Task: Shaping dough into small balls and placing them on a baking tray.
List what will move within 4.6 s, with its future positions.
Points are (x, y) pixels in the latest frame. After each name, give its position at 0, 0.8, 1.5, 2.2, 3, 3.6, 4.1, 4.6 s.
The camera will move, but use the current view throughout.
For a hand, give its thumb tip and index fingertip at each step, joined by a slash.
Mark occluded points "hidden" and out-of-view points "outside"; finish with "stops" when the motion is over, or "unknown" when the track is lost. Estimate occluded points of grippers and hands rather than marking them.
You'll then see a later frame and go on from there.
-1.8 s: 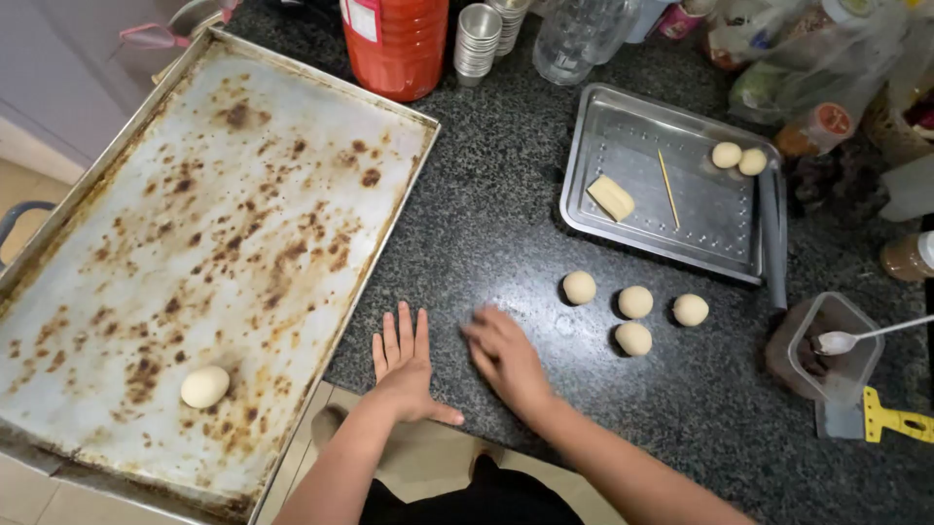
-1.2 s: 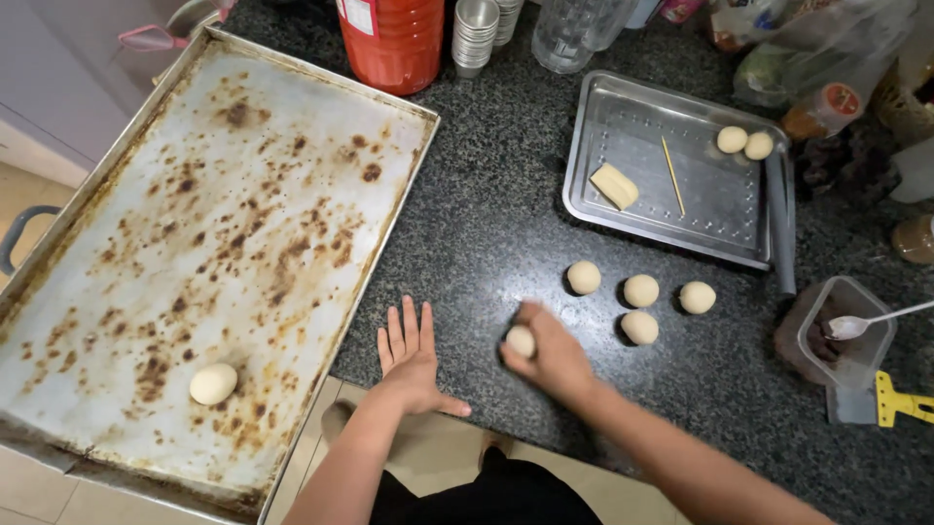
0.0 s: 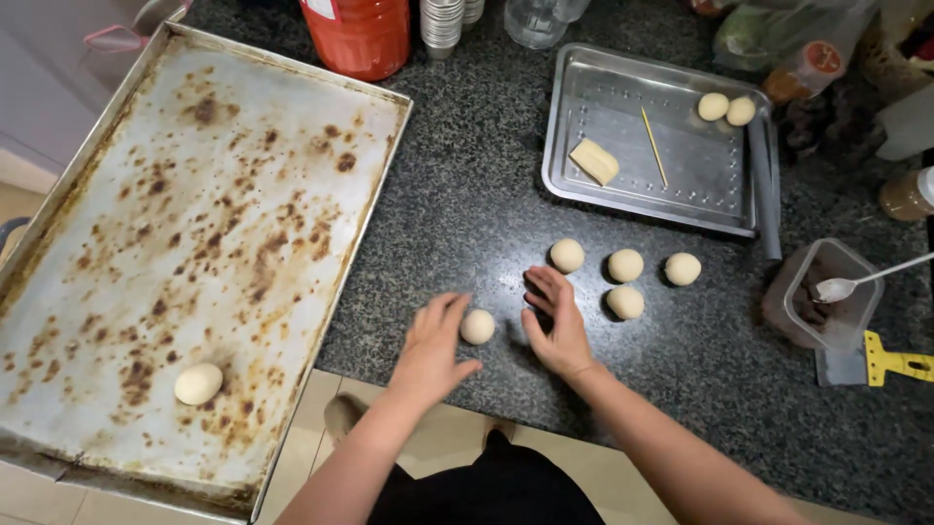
small dough ball: (477, 327) (243, 257) stops
small dough ball: (566, 255) (566, 255) (566, 255) (549, 259) (537, 269) (528, 276) (526, 269) (515, 269)
left hand: (477, 370)/(464, 297) (266, 267)/(213, 231) (386, 306)/(368, 258) (450, 382)/(416, 270) (451, 378)/(418, 271) (452, 368)/(419, 272) (444, 321)/(419, 272) (448, 319)/(420, 270)
right hand: (524, 311)/(544, 269) (519, 309)/(535, 275) (519, 312)/(535, 277) (534, 247)/(537, 231) (516, 330)/(514, 312) (511, 276)/(512, 260) (509, 269)/(517, 248) (499, 270)/(515, 239)

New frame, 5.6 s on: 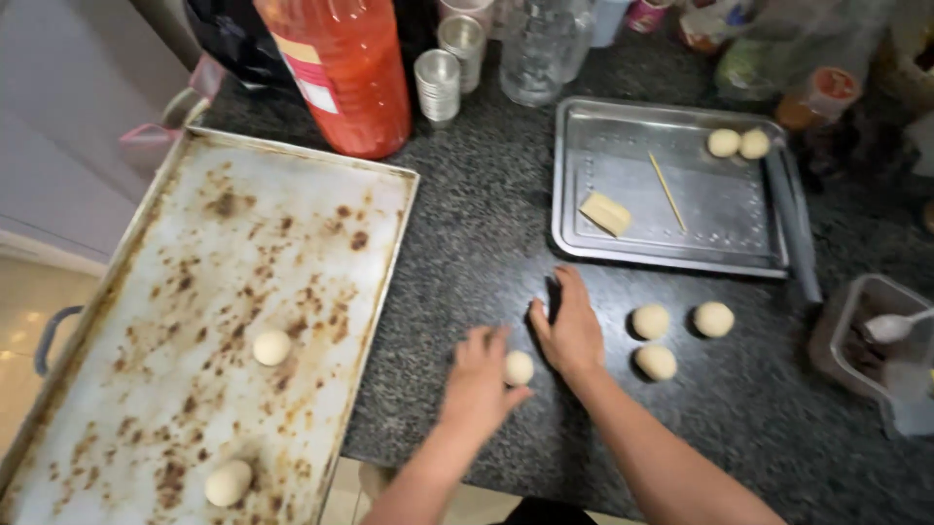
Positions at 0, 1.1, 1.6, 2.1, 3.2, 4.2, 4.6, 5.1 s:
small dough ball: (517, 367) (314, 227) stops
left hand: (522, 391)/(498, 332) (336, 235)/(288, 200) (451, 304)/(425, 262) (521, 395)/(454, 312) (520, 401)/(454, 313) (512, 399)/(449, 311) stops
right hand: (534, 302)/(559, 269) (532, 291)/(554, 262) (541, 296)/(560, 271) (630, 369)/(632, 359) (689, 368)/(696, 361) outside outside outside

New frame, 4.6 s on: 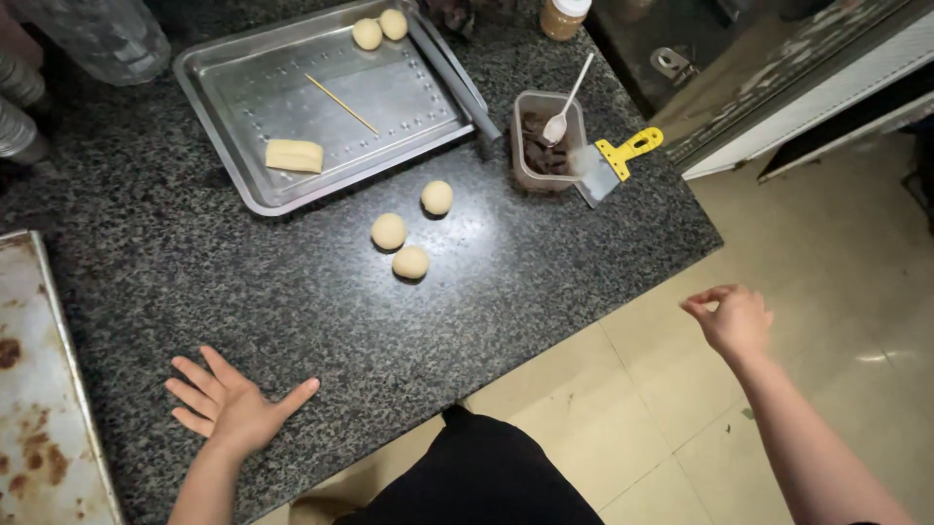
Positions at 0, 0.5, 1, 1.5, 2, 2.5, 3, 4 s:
small dough ball: (410, 262) (410, 262) (410, 262) (410, 262) (404, 264) (327, 294) (319, 301) (304, 317)
left hand: (316, 386)/(201, 351) (317, 388)/(199, 352) (321, 389)/(200, 354) (321, 386)/(200, 354) (319, 387)/(200, 353) (319, 387)/(202, 355) (318, 385)/(202, 354) (264, 349)/(201, 348)
right hand: (689, 306)/(694, 302) (670, 246)/(645, 245) (495, 252)/(498, 256) (429, 238)/(418, 266) (392, 282)/(399, 245) (303, 309)/(300, 275) (314, 319)/(300, 303) (276, 324)/(261, 302)

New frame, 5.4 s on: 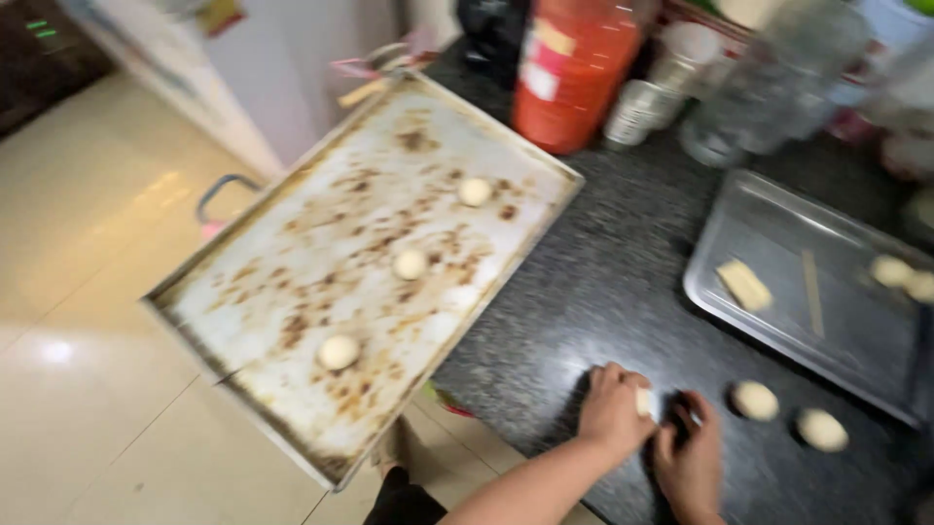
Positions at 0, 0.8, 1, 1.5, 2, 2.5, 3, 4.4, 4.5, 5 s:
small dough ball: (642, 401) (260, 282) (263, 282) (267, 285) (266, 286) (271, 287) stops
small dough ball: (754, 400) (754, 400) (754, 400) (754, 400) (754, 400) (754, 400) (758, 404) hidden hidden (687, 458)
left hand: (650, 419)/(644, 383) (276, 283)/(239, 261) (282, 283)/(244, 263) (286, 299)/(257, 263) (286, 296)/(258, 271) (316, 291)/(277, 260) (544, 427)/(527, 315) stops
right hand: (667, 424)/(691, 398) (684, 427)/(692, 412) (683, 432)/(691, 411) (670, 430)/(685, 403) (667, 426)/(681, 399) (668, 424)/(683, 399) (737, 403)/(778, 387) (699, 423)/(716, 408) (686, 430)/(702, 414) (674, 456)/(700, 434)

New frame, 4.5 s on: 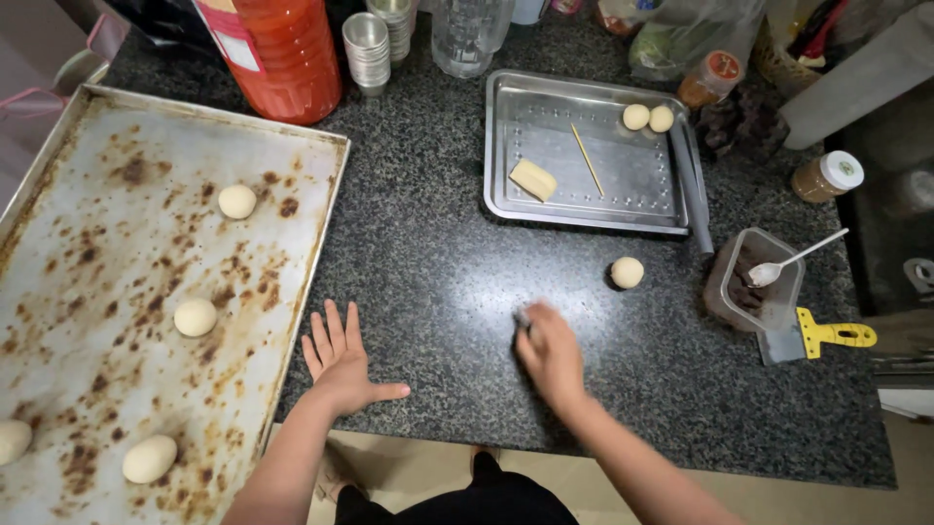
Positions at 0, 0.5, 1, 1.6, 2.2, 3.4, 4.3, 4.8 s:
small dough ball: hidden (534, 357) (529, 356) (434, 328) (342, 300) (72, 292) stops
small dough ball: (626, 271) (626, 271) (626, 271) (626, 271) (626, 271) (626, 271) (629, 273) (608, 313)
left hand: (408, 398)/(347, 304) (409, 401)/(348, 307) (408, 397)/(348, 304) (530, 369)/(553, 338) (352, 323)/(347, 284) (93, 316)/(76, 266) (420, 401)/(370, 297) (421, 401)/(369, 297)
right hand: (525, 334)/(531, 313) (523, 362)/(535, 332) (519, 381)/(557, 328) (568, 362)/(587, 331) (558, 358)/(581, 334) (551, 358)/(579, 329) (630, 282)/(656, 272) (593, 311)/(598, 298)

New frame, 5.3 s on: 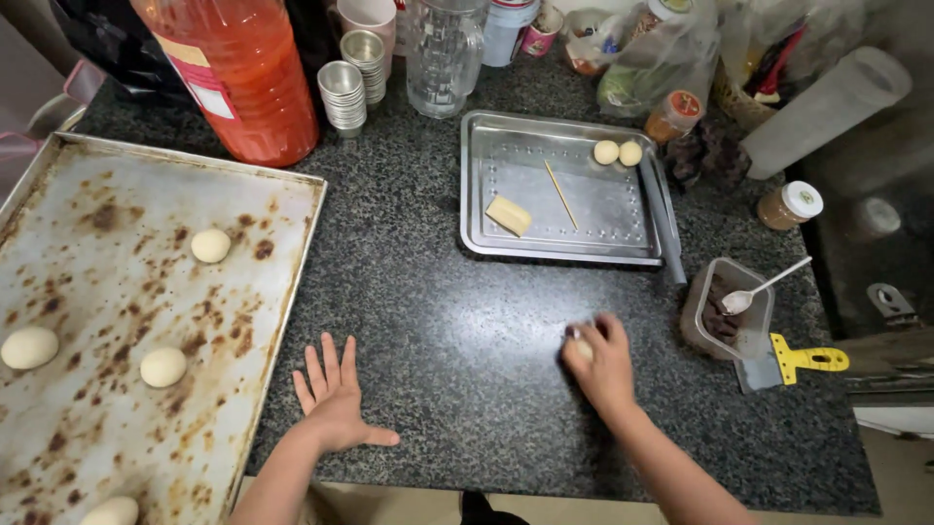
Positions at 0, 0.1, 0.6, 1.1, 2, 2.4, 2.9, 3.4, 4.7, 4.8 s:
small dough ball: (582, 349) (561, 338) (537, 352) (532, 361) (537, 371) (352, 299) (83, 232) (99, 230) hidden hidden
left hand: (395, 447)/(345, 339) (395, 448)/(344, 340) (394, 445)/(344, 339) (395, 443)/(345, 338) (540, 388)/(533, 354) (371, 313)/(337, 286) (100, 243)/(37, 208) (112, 242)/(58, 199) (507, 368)/(447, 284) (500, 369)/(442, 292)
right hand: (570, 344)/(576, 326) (547, 332)/(553, 313) (518, 351)/(536, 323) (508, 376)/(547, 328) (593, 361)/(613, 336) (592, 360)/(612, 339) (522, 369)/(552, 342) (534, 388)/(564, 358) (616, 167)/(619, 131) (607, 166)/(612, 127)

